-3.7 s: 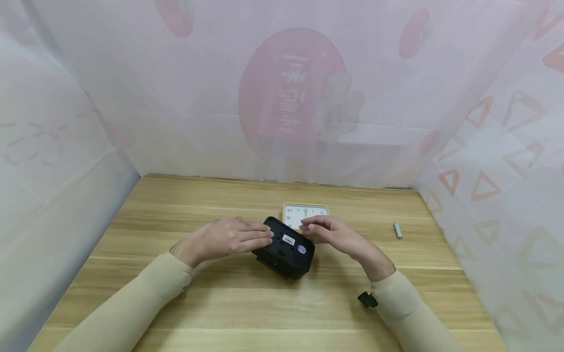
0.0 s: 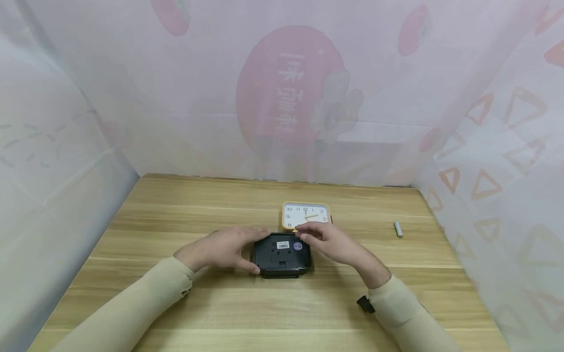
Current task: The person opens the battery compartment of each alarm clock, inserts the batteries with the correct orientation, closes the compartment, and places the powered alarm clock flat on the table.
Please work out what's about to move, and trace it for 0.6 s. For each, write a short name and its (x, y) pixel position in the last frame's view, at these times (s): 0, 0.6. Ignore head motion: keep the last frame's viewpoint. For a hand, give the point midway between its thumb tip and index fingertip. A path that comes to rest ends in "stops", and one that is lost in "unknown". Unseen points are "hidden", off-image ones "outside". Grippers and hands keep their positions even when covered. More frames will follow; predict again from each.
right hand: (291, 233) (279, 247)

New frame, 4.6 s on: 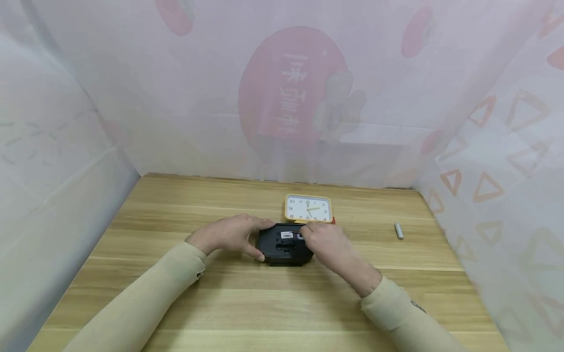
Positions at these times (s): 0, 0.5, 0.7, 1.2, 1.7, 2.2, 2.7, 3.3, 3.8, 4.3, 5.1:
black battery cover: hidden hidden hidden (321, 237) (323, 244) (328, 246) stops
right hand: (303, 234) (313, 233) (317, 234) (325, 238) (327, 242) (323, 238) (326, 227) (327, 221) (324, 222) (327, 223) (332, 220)

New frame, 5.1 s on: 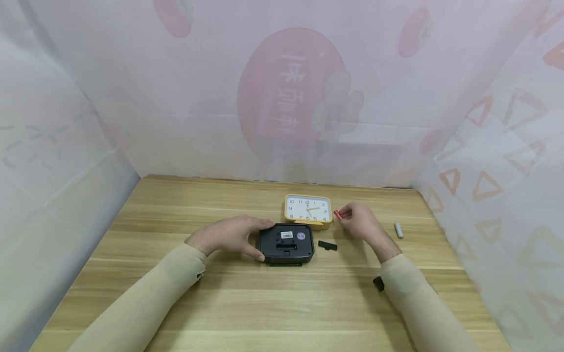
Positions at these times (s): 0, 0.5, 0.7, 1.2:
red battery: (338, 216) (330, 216) (326, 218) (316, 224)
right hand: (331, 219) (324, 220) (321, 222) (311, 228)

